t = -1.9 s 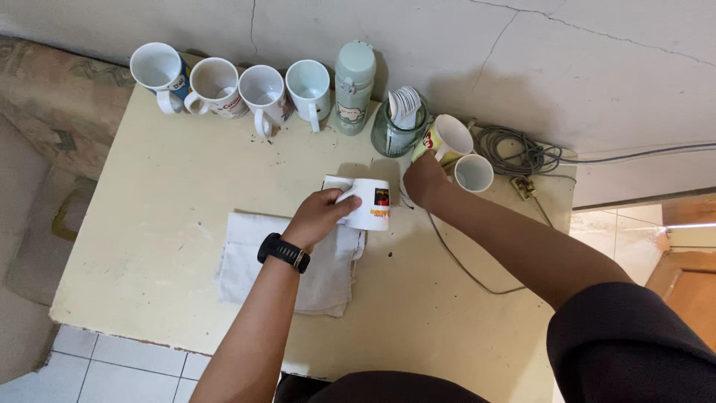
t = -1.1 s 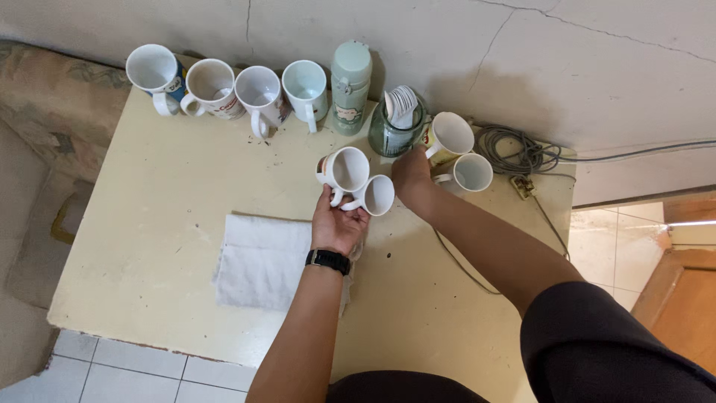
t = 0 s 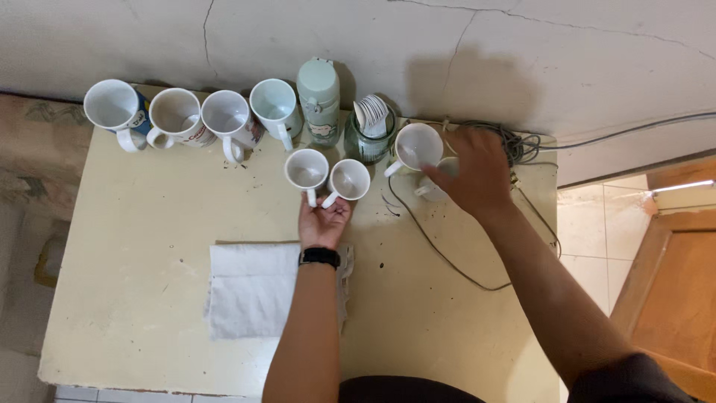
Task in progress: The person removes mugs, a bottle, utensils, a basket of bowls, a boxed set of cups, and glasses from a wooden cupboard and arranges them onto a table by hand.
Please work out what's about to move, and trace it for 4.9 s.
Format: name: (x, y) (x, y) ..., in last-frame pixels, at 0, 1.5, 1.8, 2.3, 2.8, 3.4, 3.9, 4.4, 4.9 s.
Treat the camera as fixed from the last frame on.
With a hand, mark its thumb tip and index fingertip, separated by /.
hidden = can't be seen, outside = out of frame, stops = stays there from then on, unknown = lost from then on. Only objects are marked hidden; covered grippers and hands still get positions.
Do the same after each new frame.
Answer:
small white mug with dark logo: (307, 171) (304, 177) (280, 178) (280, 178) (280, 178) hidden hidden hidden hidden
small white mug: (348, 180) (354, 180) (344, 187) (333, 183) (314, 187) hidden hidden hidden hidden
folded white cloth: (266, 290) (266, 290) (266, 290) (266, 290) (269, 317) outside hidden hidden hidden
left hand: (302, 192)/(316, 196) (308, 195)/(327, 189) (316, 206)/(331, 194) (273, 221)/(289, 218) (302, 334)/(267, 294) outside outside outside unknown
right hand: (422, 172)/(438, 147) (354, 208)/(349, 197) (347, 209)/(349, 201) (338, 202)/(337, 194) (285, 278)/(281, 252) outside outside outside unknown

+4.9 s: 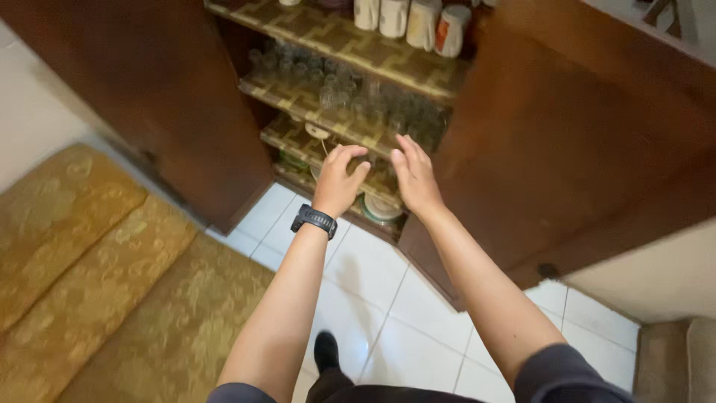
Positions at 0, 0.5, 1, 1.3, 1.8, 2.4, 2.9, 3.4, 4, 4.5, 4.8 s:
white mug with small picture: (367, 12) (367, 12) (367, 12) (367, 12) outside outside outside (352, 75) (533, 276) (657, 395) outside
white mug with faint text: (394, 17) (394, 17) (394, 17) (394, 17) outside outside (335, 12) (358, 87) (554, 251) (698, 384) outside
white mug with yellow print and interior: (422, 23) (422, 23) (422, 23) (422, 23) (367, 2) (369, 7) (368, 21) (411, 99) (619, 331) outside outside
white mug with red print: (452, 30) (452, 30) (452, 30) (452, 30) (412, 25) (416, 40) (419, 59) (462, 146) outside outside outside
left hand: (366, 168)/(362, 156) (356, 73)/(354, 65) (360, 30)/(346, 16) (359, 11)/(349, 3) (351, 20)/(345, 18) (349, 21)/(342, 24) (330, 10)/(328, 17) (341, 77)/(346, 82) (534, 223)/(510, 230) (682, 339)/(648, 332) outside
right hand: (395, 158)/(399, 141) (392, 67)/(406, 54) (396, 40)/(408, 25) (375, 27)/(381, 23) (372, 20)/(382, 12) (372, 25)/(379, 27) (387, 23)/(389, 31) (437, 105)/(434, 111) (668, 368)/(646, 372) outside outside

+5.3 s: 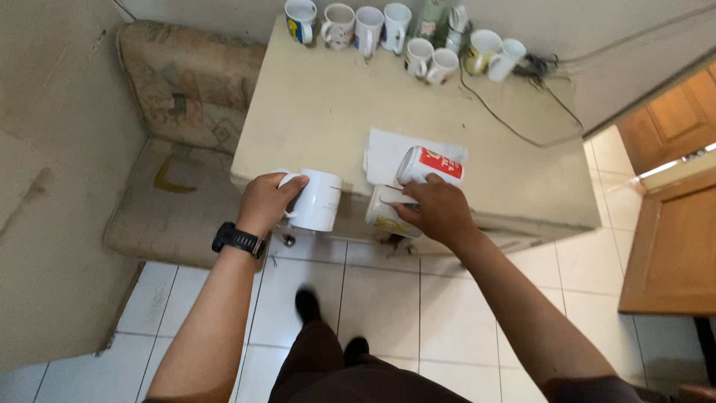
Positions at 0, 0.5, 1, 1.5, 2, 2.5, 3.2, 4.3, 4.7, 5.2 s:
white mug with small picture: (274, 214) (276, 55) (295, 73) (299, 86) (298, 70) (303, 71) (308, 49) (353, 52) (354, 49) (349, 33)
white mug with faint text: (315, 200) (300, 84) (288, 84) (295, 96) (294, 73) (297, 69) (312, 25) (312, 25) (312, 25) (306, 41)
white mug with yellow print and interior: (390, 212) (368, 63) (398, 41) (376, 40) (374, 30) (374, 30) (374, 30) (374, 30) (371, 34) (340, 27)
white mug with red print: (432, 168) (403, 65) (400, 71) (376, 85) (374, 82) (377, 71) (370, 71) (392, 68) (386, 40) (386, 40)
left hand: (305, 176)/(302, 189) (319, 96)/(316, 95) (331, 112)/(329, 110) (333, 124)/(333, 120) (336, 110)/(334, 106) (343, 101)/(342, 103) (325, 63)/(310, 32) (349, 83)/(359, 50) (352, 79)/(361, 45) (310, 107)/(305, 73)
right hand: (397, 205)/(405, 187) (381, 109)/(386, 102) (382, 104)/(386, 108) (357, 119)/(357, 119) (354, 115)/(356, 118) (354, 103)/(359, 105) (343, 101)/(343, 106) (370, 95)/(370, 99) (369, 93)/(377, 73) (346, 90)/(354, 65)

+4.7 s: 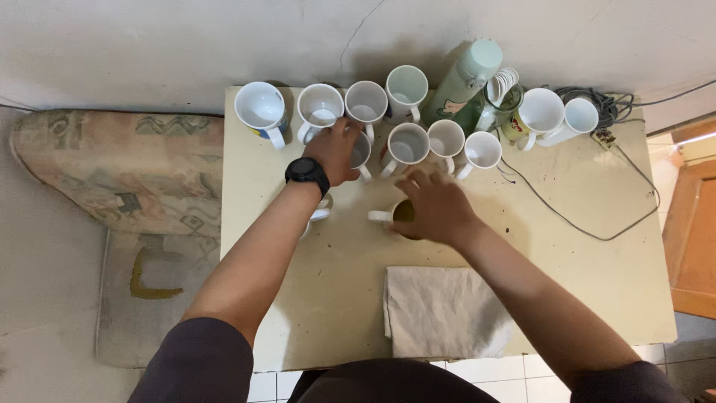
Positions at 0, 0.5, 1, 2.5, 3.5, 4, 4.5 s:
white mug with faint text: (312, 219) (292, 218) (250, 174) (275, 193) hidden hidden hidden
white mug with yellow print and interior: (405, 218) (348, 203) (302, 183) (318, 178) hidden hidden hidden
left hand: (355, 177)/(360, 123) (307, 242)/(288, 186) (255, 197)/(269, 146) (376, 271)/(362, 258) outside outside unknown
right hand: (390, 224)/(396, 184) (357, 224)/(360, 174) (339, 197)/(298, 174) (405, 254)/(380, 229) outside outside unknown

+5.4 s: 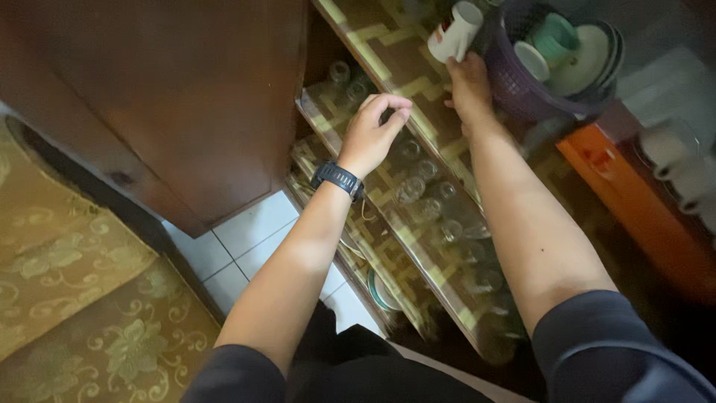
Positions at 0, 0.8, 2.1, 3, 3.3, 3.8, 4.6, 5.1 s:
tapered white mug with black and red logo: (454, 32) (393, 23) outside (449, 102) (485, 220) outside hidden hidden
clear glass with orange flower print: hidden hidden outside (470, 89) (520, 258) outside hidden hidden
clear glass with orange and green print: hidden hidden hidden (387, 54) (419, 156) outside outside outside
left hand: (404, 111)/(405, 105) (404, 33)/(399, 15) outside (375, 42)/(395, 58) (406, 136)/(431, 157) outside outside outside
right hand: (450, 61)/(463, 52) outside/(443, 7) outside (519, 124)/(487, 97) (555, 289)/(530, 239) outside unknown

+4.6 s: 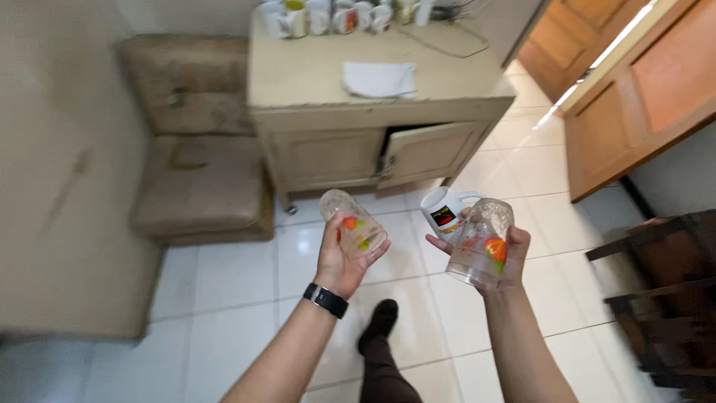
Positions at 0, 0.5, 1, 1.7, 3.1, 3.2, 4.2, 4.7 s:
tapered white mug with black and red logo: (445, 213) (448, 61) (433, 14) (419, 19) outside outside outside hidden
clear glass with orange flower print: (482, 243) (458, 91) (428, 42) (424, 36) (447, 18) (445, 16) outside hidden
clear glass with orange and green print: (354, 223) (382, 74) (376, 36) (402, 12) (399, 0) (399, 0) (399, 0) hidden
left hand: (335, 214)/(356, 212) (373, 69)/(385, 77) (375, 40)/(365, 43) (399, 30)/(400, 13) (443, 25)/(435, 22) (443, 29)/(434, 20) (371, 8)/(363, 13) (250, 190)/(243, 194)
right hand: (511, 228)/(468, 209) (464, 76)/(448, 80) (418, 50)/(425, 45) (422, 53)/(419, 49) (451, 15)/(441, 29) (451, 10)/(440, 27) outside (248, 147)/(234, 163)

